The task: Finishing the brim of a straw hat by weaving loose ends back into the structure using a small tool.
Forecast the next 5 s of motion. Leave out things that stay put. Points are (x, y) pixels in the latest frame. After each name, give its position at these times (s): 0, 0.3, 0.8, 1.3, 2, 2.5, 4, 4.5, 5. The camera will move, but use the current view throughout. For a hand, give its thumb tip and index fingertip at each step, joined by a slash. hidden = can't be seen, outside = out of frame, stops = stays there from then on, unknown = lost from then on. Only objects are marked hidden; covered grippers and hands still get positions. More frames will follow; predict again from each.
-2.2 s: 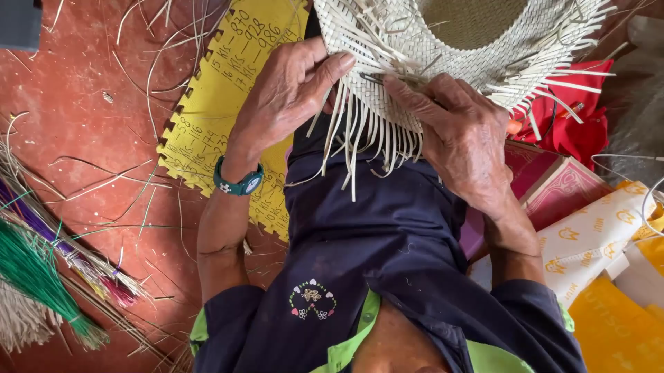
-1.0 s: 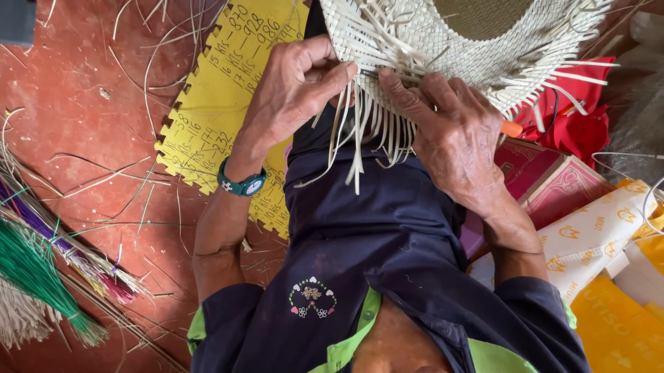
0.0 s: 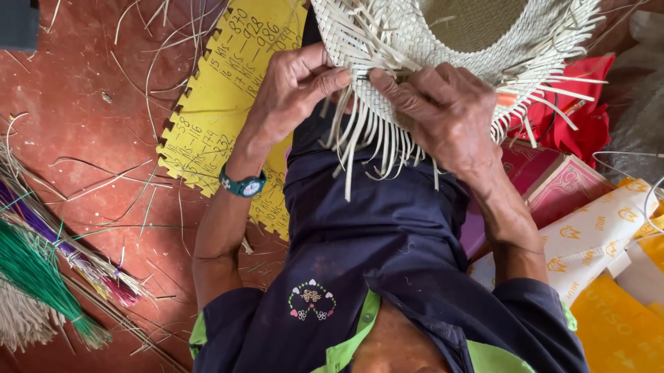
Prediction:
orange-handled metal weaving tool: (505, 99) (495, 94) (497, 115) (500, 98) (502, 92) (500, 97) (491, 110) (492, 110) (510, 126)
left hand: (351, 81)/(346, 79) (345, 98)/(353, 79) (340, 93)/(322, 105) (338, 101)/(338, 98) (342, 98)/(355, 92) (349, 100)/(356, 97) (347, 90)/(341, 85) (347, 97)/(342, 77) (354, 114)/(360, 87)
right hand: (389, 93)/(373, 77) (391, 94)/(371, 82) (392, 110)/(372, 80) (397, 116)/(368, 89) (407, 102)/(377, 89) (407, 97)/(383, 86) (398, 100)/(392, 87) (398, 97)/(391, 86) (411, 128)/(378, 100)

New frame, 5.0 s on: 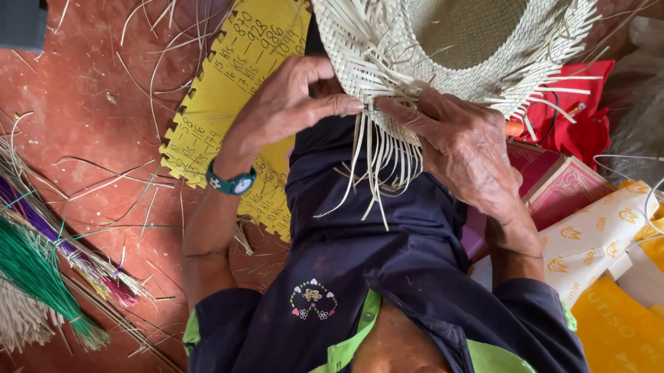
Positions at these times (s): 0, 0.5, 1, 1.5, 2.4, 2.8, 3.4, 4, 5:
woven straw hat: (450, 60) (448, 67) (448, 80) (456, 63) (472, 31) (469, 31) (472, 30) (460, 27) (464, 42)
orange-handled metal weaving tool: (514, 128) (587, 134) (501, 150) (509, 131) (522, 98) (527, 104) (524, 109) (544, 61) (513, 69)
left hand: (359, 115)/(365, 89) (341, 84)/(340, 82) (345, 93)/(333, 99) unknown
right hand: (414, 130)/(383, 101) (491, 108)/(449, 80) (396, 136)/(372, 112) (567, 103)/(590, 69) (422, 75)/(395, 47) (436, 71)/(405, 39) (433, 79)/(400, 46) (427, 60)/(396, 36) (410, 66)/(386, 60)

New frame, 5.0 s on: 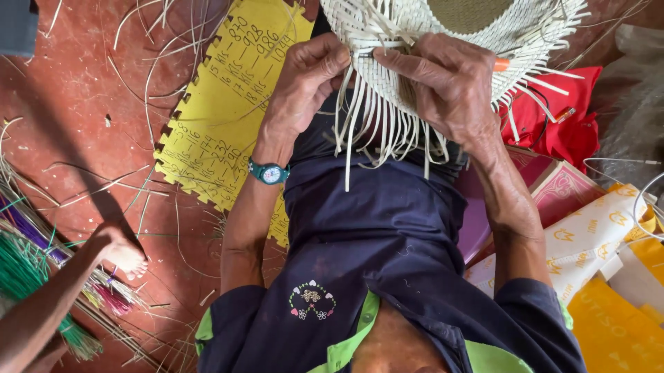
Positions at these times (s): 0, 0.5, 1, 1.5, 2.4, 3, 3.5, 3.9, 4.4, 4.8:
orange-handled metal weaving tool: (501, 64) (501, 94) (495, 95) (507, 95) (505, 87) (485, 79) (487, 80) (495, 76) stops
left hand: (347, 59)/(346, 65) (338, 63)/(343, 53) (346, 63)/(350, 55) (350, 69)/(343, 84) (351, 81)/(346, 84) (339, 89)/(325, 53) (352, 87)/(353, 86) (346, 93)/(341, 88) (346, 80)/(345, 67) (359, 77)/(349, 68)
right hand: (401, 64)/(378, 58) (401, 75)/(370, 51) (389, 73)/(372, 52) (408, 81)/(376, 58) (382, 84)/(373, 73) (385, 82)/(383, 76) (388, 84)/(383, 74) (392, 78)/(387, 69) stops

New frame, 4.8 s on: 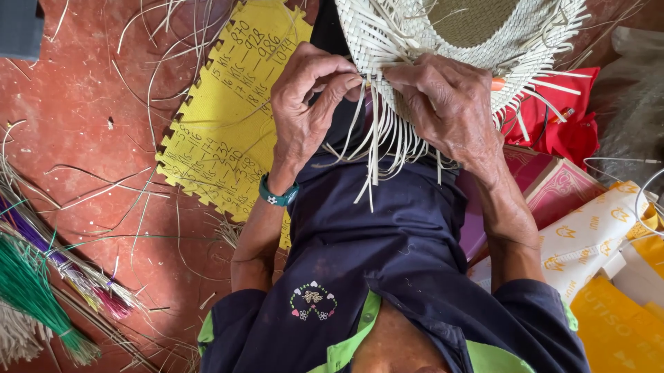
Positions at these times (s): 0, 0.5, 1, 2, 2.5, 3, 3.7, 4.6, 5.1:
woven straw hat: (459, 52) (454, 54) (452, 55) (448, 67) stops
orange-handled metal weaving tool: (498, 84) (512, 98) (522, 111) (479, 147) (485, 159) (495, 142) (494, 116) (481, 118) (485, 110)
left hand: (361, 81)/(352, 71) (357, 95)/(339, 58) (371, 90)/(362, 96) (343, 71)/(318, 87) (350, 91)/(340, 99) (348, 87)/(337, 98) (349, 92)/(352, 88) (359, 110)/(351, 106) (347, 107)/(342, 112)
right hand: (393, 83)/(392, 75) (400, 101)/(380, 77) (428, 113)/(389, 80) (392, 115)/(362, 87) (406, 117)/(368, 85) (403, 115)/(367, 86) (396, 108)/(371, 87) (390, 109)/(373, 100) (418, 124)/(372, 95)

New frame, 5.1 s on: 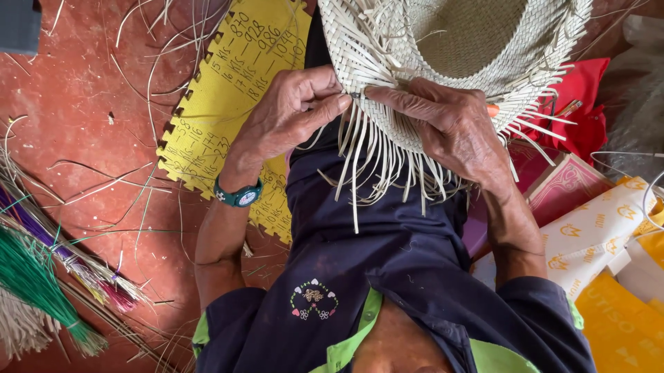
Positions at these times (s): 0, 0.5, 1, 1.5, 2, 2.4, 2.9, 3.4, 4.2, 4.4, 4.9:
woven straw hat: (452, 68) (455, 68) (459, 65) (459, 67) (456, 66) (459, 67) (455, 68) (459, 52) outside (458, 1) (498, 19)
orange-handled metal weaving tool: (492, 110) (494, 108) (504, 156) (512, 105) (509, 130) (499, 120) (495, 123) (512, 109) (487, 113) (479, 121) (479, 121)
left hand: (348, 106)/(342, 111) (347, 107)/(342, 112) (357, 106)/(340, 116) (348, 103)/(351, 95) (355, 103)/(350, 109) (351, 114)/(358, 116) (360, 115)/(354, 112) (369, 44)/(362, 70) (352, 70)/(355, 47) (332, 97)/(331, 56) (345, 45)/(331, 64)
right hand: (421, 123)/(374, 93) (429, 126)/(373, 96) (422, 135)/(376, 88) (412, 119)/(377, 96) (411, 117)/(383, 91) (398, 118)/(383, 101) (393, 117)/(383, 103) (395, 96)/(397, 87) (408, 106)/(384, 90) (405, 111)/(381, 97) (411, 110)/(390, 98)

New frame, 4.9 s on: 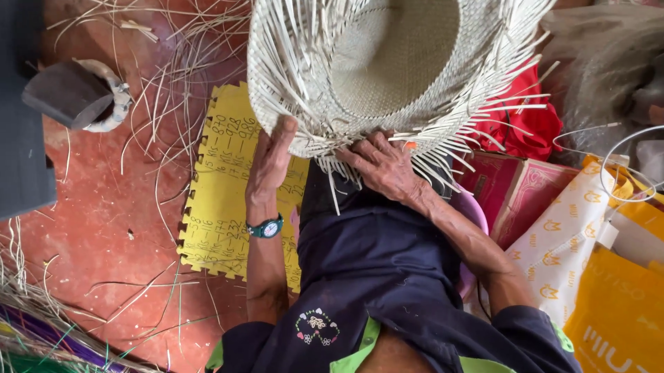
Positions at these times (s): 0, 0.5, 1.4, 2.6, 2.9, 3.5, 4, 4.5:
woven straw hat: (392, 73) (409, 60) (371, 63) (395, 76) (394, 80) (393, 86) stops
orange-handled metal weaving tool: (410, 145) (375, 136) (312, 121) (323, 122) (321, 123) (324, 124) (326, 123) (332, 125)
left hand: (290, 125)/(289, 139) (299, 134)/(313, 109) (300, 129)/(297, 121) (302, 139)/(298, 139) (306, 135)/(302, 131) (304, 131)/(300, 130) (309, 128)/(306, 125) (305, 115)/(283, 101)
right hand: (354, 154)/(336, 151) (354, 122)/(337, 115) (326, 125)/(318, 118) (338, 122)/(333, 119) (337, 124)/(334, 119) (338, 124)/(336, 119) (341, 124)/(338, 117) (344, 124)/(345, 120)

